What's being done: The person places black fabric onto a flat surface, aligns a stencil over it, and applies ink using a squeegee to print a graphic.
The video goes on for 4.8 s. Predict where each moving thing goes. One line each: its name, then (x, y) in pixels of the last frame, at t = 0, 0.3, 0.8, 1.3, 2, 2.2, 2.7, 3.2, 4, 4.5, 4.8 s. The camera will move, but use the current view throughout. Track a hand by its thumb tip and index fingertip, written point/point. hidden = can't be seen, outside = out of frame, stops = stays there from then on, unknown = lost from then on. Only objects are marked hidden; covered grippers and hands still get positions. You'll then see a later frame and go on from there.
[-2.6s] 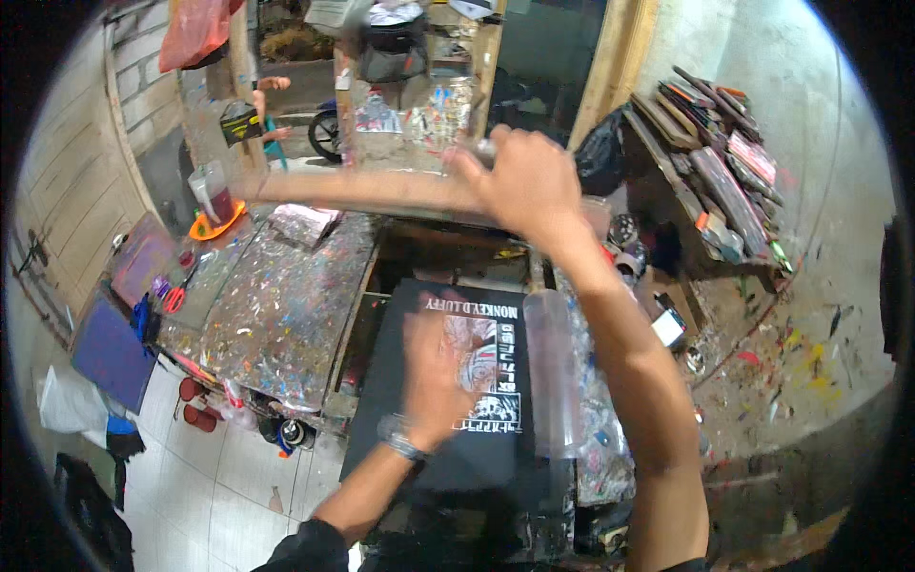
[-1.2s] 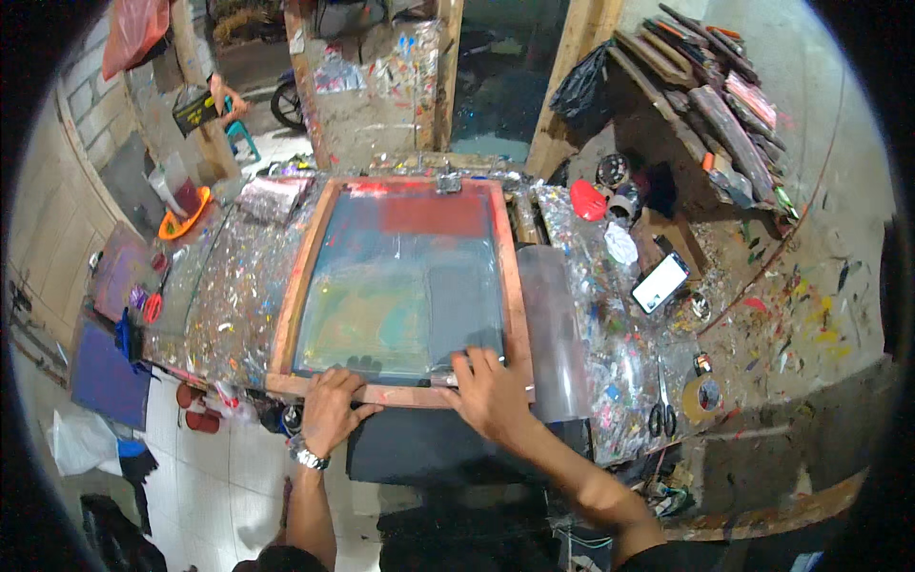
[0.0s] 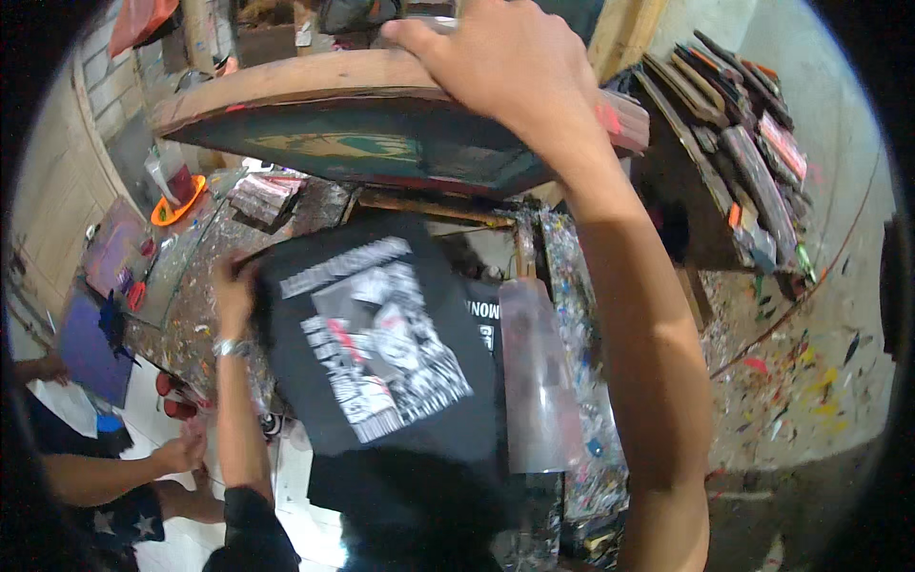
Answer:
wooden screen printing frame: (400, 126) (406, 139) (392, 132) (398, 129) (399, 132) (399, 133) (403, 126) (382, 281) (385, 309) (381, 313) (387, 286)
small squeegee: (440, 24) hidden hidden hidden hidden hidden hidden (424, 317) (434, 284) (427, 414) (437, 324)
clear plastic alignment film: (540, 375) (540, 375) (465, 387) (467, 384) (467, 382) (467, 386) (473, 384) (541, 366) stops
black printed fabric piece: (372, 343) (223, 333) (223, 333) hidden hidden hidden hidden hidden hidden hidden hidden
black printed fabric piece: (483, 357) (483, 357) (424, 399) (435, 384) (434, 382) (437, 384) (442, 383) (369, 488) stops
left hand: (255, 263)/(248, 255) (317, 369)/(309, 332) (372, 431)/(368, 385) (386, 424)/(381, 375) (382, 429)/(375, 381) (386, 431)/(377, 381) (391, 433)/(386, 390) (304, 343)/(303, 301) (353, 444)/(336, 423) (346, 435)/(326, 411) (351, 386)/(326, 370)
right hand: (410, 31)/(482, 48) (427, 28)/(502, 48) (412, 19)/(494, 43) (423, 3)/(499, 22) outside/(483, 8) outside/(484, 6) outside/(494, 6) (389, 328)/(428, 296) (438, 289)/(439, 272) (409, 422)/(427, 397) (394, 340)/(445, 321)

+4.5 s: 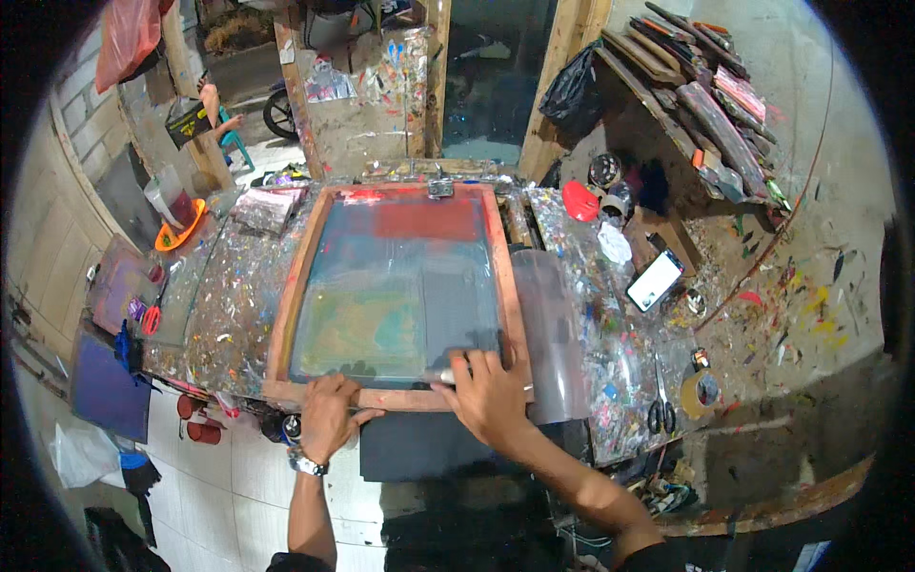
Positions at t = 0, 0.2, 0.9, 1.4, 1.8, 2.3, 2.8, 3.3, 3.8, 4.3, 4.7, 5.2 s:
wooden screen printing frame: (400, 290) (409, 255) (425, 133) (416, 129) (395, 136) (400, 119) (387, 119) (396, 121) (415, 125) (417, 292) (405, 293) (404, 294)
small squeegee: (455, 376) (458, 280) hidden hidden (436, 39) hidden hidden hidden hidden (443, 360) (451, 269) (456, 386)
clear plastic alignment film: (550, 332) (550, 332) (550, 332) (550, 332) (544, 341) (487, 359) (487, 360) (487, 361) (498, 359) (598, 337) stops
black printed fabric piece: (436, 443) (436, 443) (454, 356) (277, 333) (252, 330) (252, 330) hidden hidden hidden hidden hidden hidden
black printed fabric piece: hidden hidden hidden (466, 344) (466, 344) (457, 350) (455, 352) (459, 357) (456, 443) stops
left hand: (379, 413)/(357, 393) (384, 355)/(359, 342) (391, 253)/(388, 244) (159, 325)/(137, 312) (514, 432)/(524, 408) (410, 413)/(403, 368) (413, 409)/(405, 366) (410, 411)/(400, 366) (501, 406)/(499, 380) (367, 415)/(357, 392) (385, 421)/(364, 405) (388, 421)/(371, 401)
right hand: (439, 386)/(453, 359) (422, 300)/(465, 276) (412, 49)/(467, 65) (417, 40)/(462, 44) (412, 42)/(468, 58) (420, 23)/(478, 29) (413, 19)/(473, 22) (415, 22)/(470, 21) (394, 47)/(446, 44) (437, 371)/(435, 352) (439, 279)/(441, 267) (455, 389)/(451, 371)

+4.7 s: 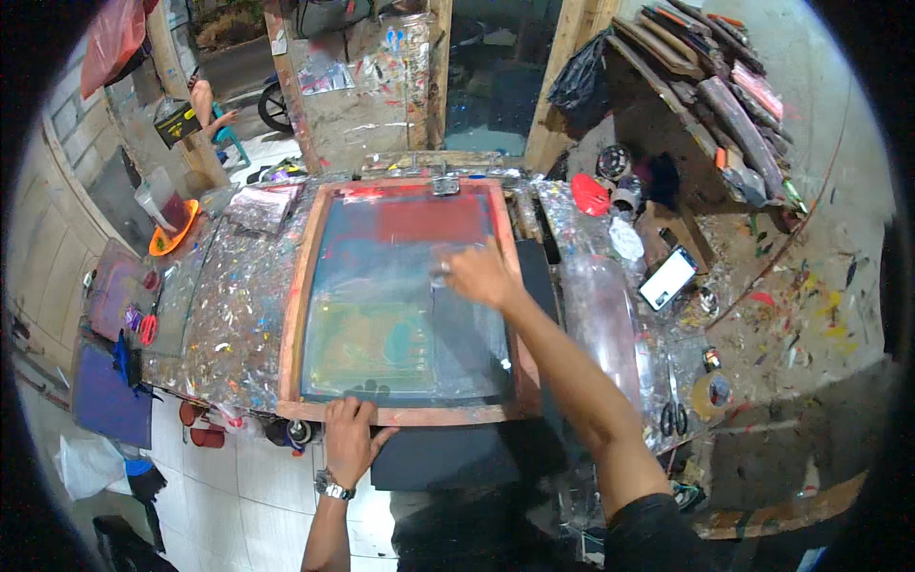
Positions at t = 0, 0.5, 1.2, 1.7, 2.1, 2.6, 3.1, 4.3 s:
wooden screen printing frame: (407, 296) (407, 296) (382, 159) (418, 123) (393, 126) (396, 130) (405, 109) (395, 161)
small squeegee: (455, 267) (466, 392) (440, 54) (440, 27) (418, 17) (431, 21) hidden (452, 60)
clear plastic alignment film: (600, 322) (600, 322) (540, 333) (580, 326) (580, 326) (524, 343) (499, 351) (566, 336)
black printed fabric piece: (465, 455) (465, 455) (465, 455) (467, 349) (263, 351) (222, 369) (222, 369) hidden
left hand: (394, 431)/(371, 416) (397, 430)/(377, 412) (554, 423)/(544, 380) (396, 236)/(391, 229) (145, 352)/(123, 344) (471, 423)/(474, 391) (421, 418)/(408, 372) (484, 344)/(469, 285)
right hand: (443, 279)/(444, 265) (465, 395)/(460, 377) (414, 72)/(480, 65) (423, 39)/(475, 45) (398, 27)/(458, 39) (405, 34)/(464, 33) outside/(473, 9) (414, 75)/(479, 69)

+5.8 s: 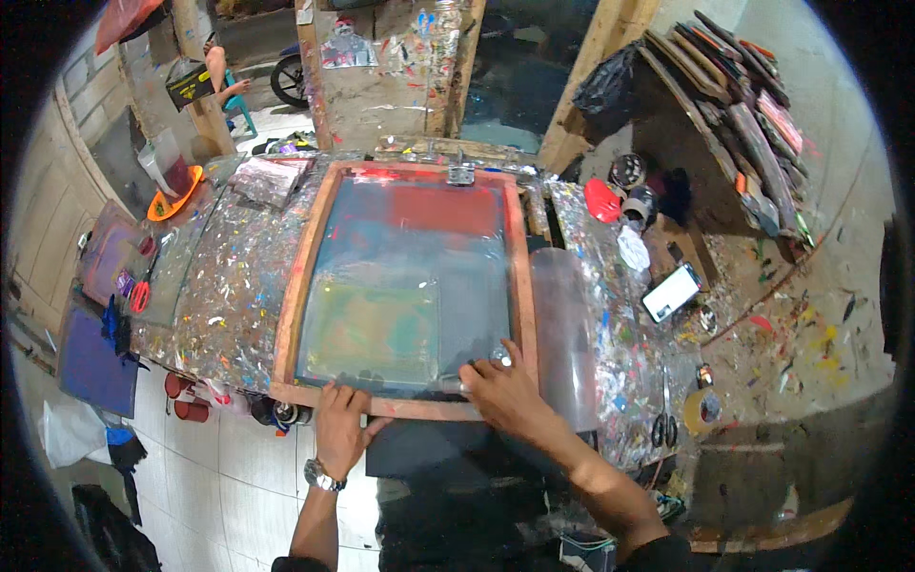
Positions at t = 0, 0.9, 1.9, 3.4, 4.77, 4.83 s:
wooden screen printing frame: (410, 283) (457, 110) (432, 94) (439, 88) (430, 84) (440, 84)
small squeegee: (465, 382) hidden outside hidden hidden hidden
clear plastic alignment film: (563, 336) (563, 336) (563, 336) (494, 349) (498, 349) (506, 349)
black printed fabric piece: (450, 448) (477, 359) (242, 328) hidden hidden hidden
black printed fabric piece: hidden hidden (498, 364) (473, 353) stops
left hand: (387, 419)/(366, 406) (434, 265)/(444, 255) (99, 328)/(84, 320) (415, 404)/(407, 356) (423, 404)/(417, 359) (449, 407)/(441, 365)
right hand: (476, 384)/(462, 367) (447, 32)/(499, 43) outside outside outside outside

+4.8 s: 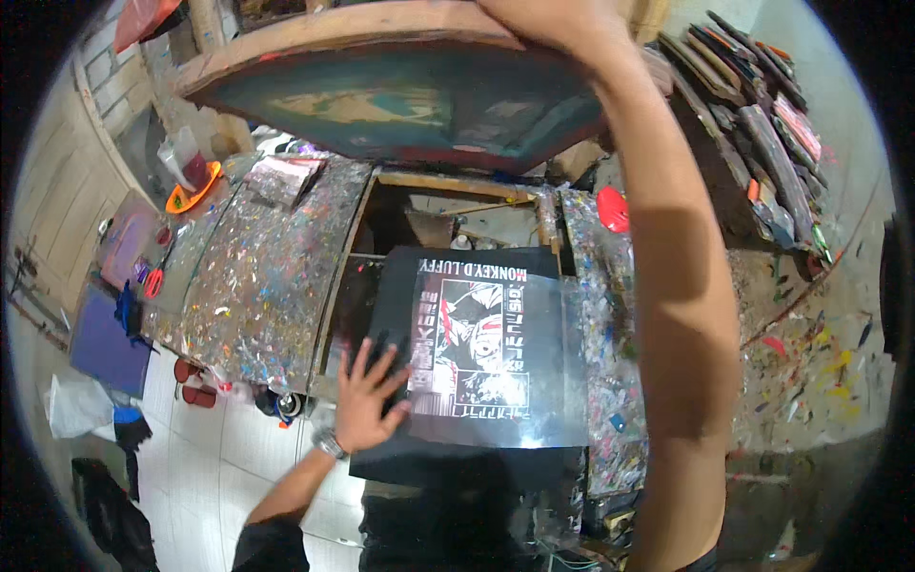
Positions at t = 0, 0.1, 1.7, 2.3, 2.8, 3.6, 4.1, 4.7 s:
wooden screen printing frame: (415, 90) (424, 89) (412, 286) (416, 121) (453, 107) (400, 99) (428, 92) (428, 90)
small squeegee: hidden hidden (458, 386) (490, 25) (502, 16) (520, 4) hidden hidden
clear plastic alignment film: (493, 357) (502, 359) (568, 349) (568, 349) (568, 349) (589, 355) (499, 359) (493, 357)
black printed fabric piece: (462, 360) (465, 361) (465, 361) (465, 361) (475, 349) (193, 336) (193, 336) hidden
left hand: (413, 407)/(410, 362) (438, 412)/(434, 369) (377, 413)/(356, 389) (520, 361)/(529, 347) (438, 228)/(437, 218) (544, 412)/(563, 379) (414, 397)/(410, 351) (408, 405)/(405, 358)
right hand: outside outside (447, 392)/(461, 370) (458, 40)/(525, 47) (464, 29)/(521, 38) (479, 2)/(548, 15) outside/(535, 10) outside

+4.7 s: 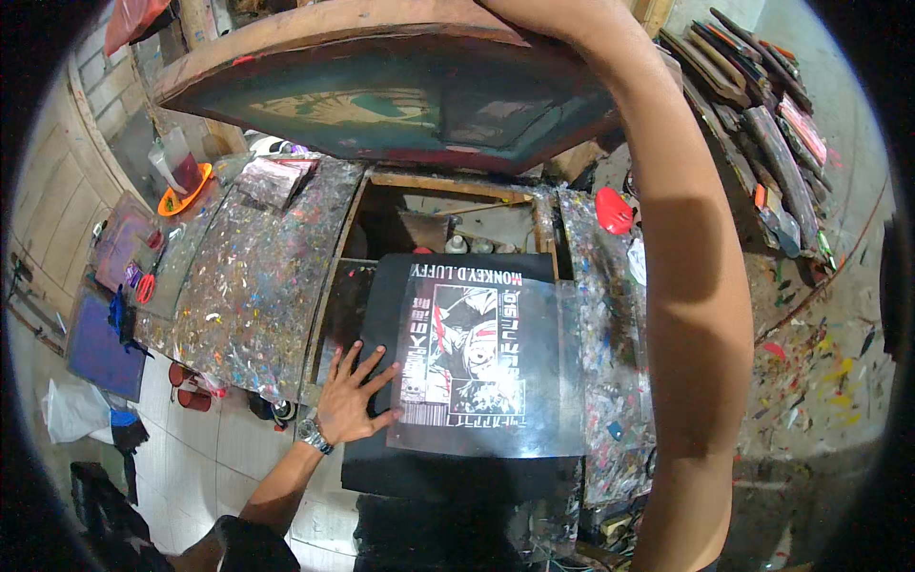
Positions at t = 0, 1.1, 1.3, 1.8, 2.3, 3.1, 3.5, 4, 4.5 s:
wooden screen printing frame: (407, 90) (403, 104) (402, 95) (410, 91) (391, 288) (405, 289) (397, 289) (408, 293) (398, 265)
small squeegee: hidden hidden hidden hidden (443, 354) (457, 248) (456, 345) (458, 395) (459, 269)
clear plastic alignment film: (486, 365) (482, 368) (487, 367) (515, 369) (555, 359) stops
black printed fabric piece: (455, 369) (449, 371) (454, 371) (427, 470) stops
left hand: (399, 414)/(395, 367) (392, 414)/(390, 368) (399, 412)/(396, 364) (444, 411)/(434, 369) (347, 402)/(337, 385) (381, 430)/(360, 411) (375, 430)/(355, 413) (372, 431)/(351, 407) (385, 386)/(358, 360)
right hand: outside outside outside outside (445, 375)/(453, 350) (455, 258)/(456, 233) (454, 351)/(440, 331) (448, 403)/(443, 387) (417, 293)/(475, 264)

